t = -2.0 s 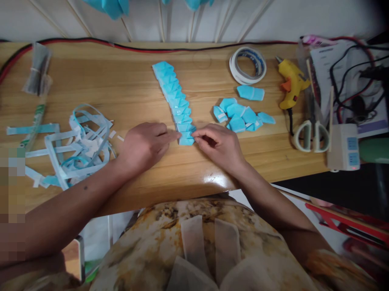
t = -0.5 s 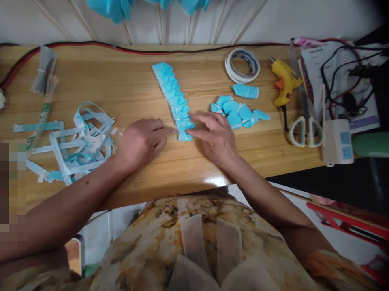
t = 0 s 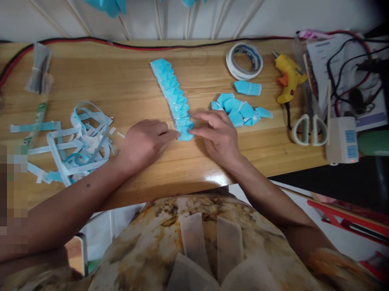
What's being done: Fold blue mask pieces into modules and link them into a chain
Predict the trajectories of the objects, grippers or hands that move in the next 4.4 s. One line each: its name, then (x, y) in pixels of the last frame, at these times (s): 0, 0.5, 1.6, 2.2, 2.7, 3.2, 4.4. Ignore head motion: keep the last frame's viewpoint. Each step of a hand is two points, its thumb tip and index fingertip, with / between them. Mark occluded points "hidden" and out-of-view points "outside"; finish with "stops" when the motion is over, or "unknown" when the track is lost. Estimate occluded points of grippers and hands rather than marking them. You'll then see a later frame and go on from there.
chain of folded blue mask modules: (174, 97) (174, 97) (174, 97) (175, 104) (172, 114) (179, 118) (181, 120)
left hand: (170, 136)/(176, 135) (169, 134)/(175, 135) (166, 135)/(175, 136) (163, 135)/(177, 137) (143, 91)/(146, 73) (164, 59)/(161, 79) (176, 72)/(166, 90)
right hand: (204, 128)/(188, 132) (203, 127)/(189, 133) (204, 119)/(185, 114) (166, 67)/(165, 68) (173, 58)/(176, 58) (174, 38)/(177, 69) (174, 67)/(189, 88)

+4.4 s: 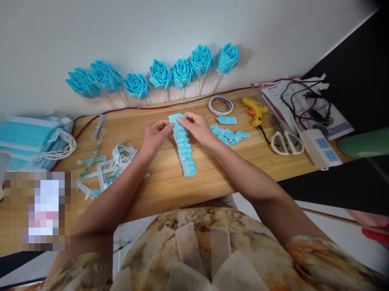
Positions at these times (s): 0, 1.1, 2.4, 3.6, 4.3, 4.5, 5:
chain of folded blue mask modules: (183, 145) (182, 138) (178, 128) stops
left hand: (177, 121)/(172, 129) (175, 122)/(171, 129) (168, 113)/(170, 129) (176, 121)/(172, 130) (167, 113)/(169, 128) (175, 120)/(171, 129) (168, 119)/(166, 128)
right hand: (176, 118)/(186, 126) (178, 114)/(185, 126) (174, 122)/(178, 125) (176, 121)/(180, 125) (175, 121)/(179, 126) (176, 121)/(180, 125) (180, 111)/(180, 123)

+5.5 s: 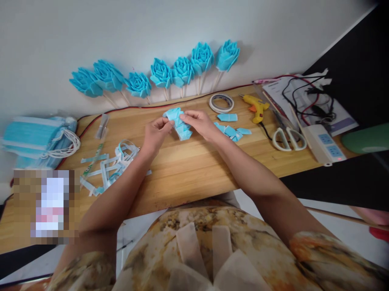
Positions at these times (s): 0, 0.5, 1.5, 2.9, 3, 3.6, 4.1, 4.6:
chain of folded blue mask modules: (178, 122) (177, 122) (173, 117) (171, 114) (171, 114) (173, 118) (175, 118) (174, 126)
left hand: (176, 119)/(171, 128) (174, 117)/(171, 126) (172, 116)/(169, 126) (170, 119)/(169, 126) (171, 119)/(170, 126) (177, 123)/(174, 129) (164, 115)/(171, 121) (162, 115)/(166, 116)
right hand: (177, 115)/(185, 124) (179, 113)/(182, 122) (178, 114)/(183, 124) (176, 123)/(180, 127) (176, 124)/(180, 128) (182, 111)/(183, 118) (184, 112)/(185, 118) (187, 136)/(185, 134)

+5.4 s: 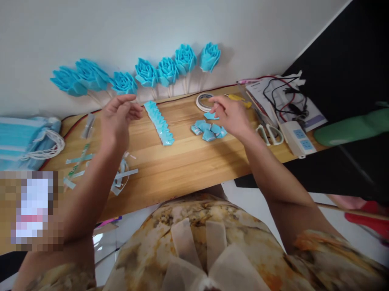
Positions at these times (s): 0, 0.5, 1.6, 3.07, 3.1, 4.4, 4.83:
folded blue mask module with tape: (211, 116) hidden (196, 133) (165, 137) (166, 137) (163, 137) (164, 134)
left hand: (133, 102)/(136, 99) (155, 164)/(156, 163) (195, 140)/(190, 145) (170, 145)/(162, 150) (170, 145)/(162, 150) (164, 137)/(159, 143) (165, 139)/(164, 140)

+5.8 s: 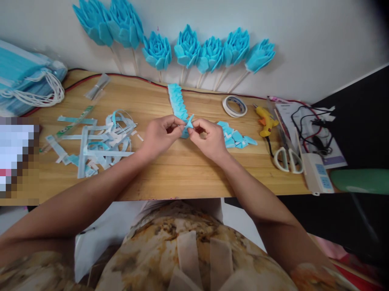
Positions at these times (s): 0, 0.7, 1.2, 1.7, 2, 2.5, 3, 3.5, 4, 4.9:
folded blue mask module with tape: (189, 124) (185, 122) (188, 124) (184, 120) (185, 122) (184, 122) (184, 122) (184, 117) (188, 125) (187, 126)
left hand: (183, 127)/(185, 130) (190, 129)/(180, 130) (186, 128)/(177, 135) (184, 124)/(178, 129) (185, 127)/(179, 131) (183, 126)/(177, 132) (185, 126)/(178, 132) (185, 123)/(176, 129) (190, 127)/(179, 134) (192, 132)/(181, 136)
right hand: (188, 130)/(194, 135) (187, 128)/(191, 134) (189, 130)/(197, 135) (190, 128)/(188, 133) (188, 129)/(187, 133) (190, 128)/(186, 133) (188, 128)/(186, 134) (195, 121)/(189, 126) (186, 127)/(196, 134) (188, 134)/(190, 138)

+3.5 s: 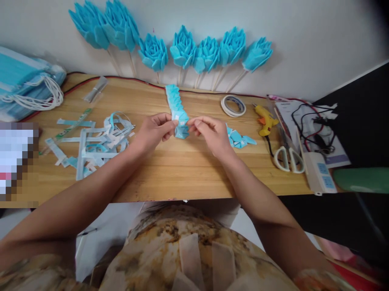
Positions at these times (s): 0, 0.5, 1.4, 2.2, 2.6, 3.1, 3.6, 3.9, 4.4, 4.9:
folded blue mask module with tape: (181, 118) (184, 126) (184, 127) (186, 125) (187, 126) (187, 126) (188, 120) (188, 121) (186, 123) (186, 131)
small white tape backing scrap: hidden hidden hidden hidden hidden hidden (151, 105) (118, 126) hidden hidden
left hand: (181, 124)/(173, 130) (187, 127)/(176, 135) (189, 133)/(178, 137) (182, 131)/(182, 131) (182, 133)/(184, 133) (180, 132)/(183, 135) (153, 105)/(148, 113) (120, 121)/(109, 130) (179, 120)/(175, 122) (185, 125)/(180, 130)
right hand: (191, 122)/(186, 127) (182, 128)/(194, 134) (185, 135)/(188, 139) (188, 131)/(192, 136) (189, 132)/(192, 138) (188, 133)/(192, 138) (191, 127)/(193, 133) (189, 127)/(191, 133) (188, 129)/(189, 135) (193, 124)/(189, 133)

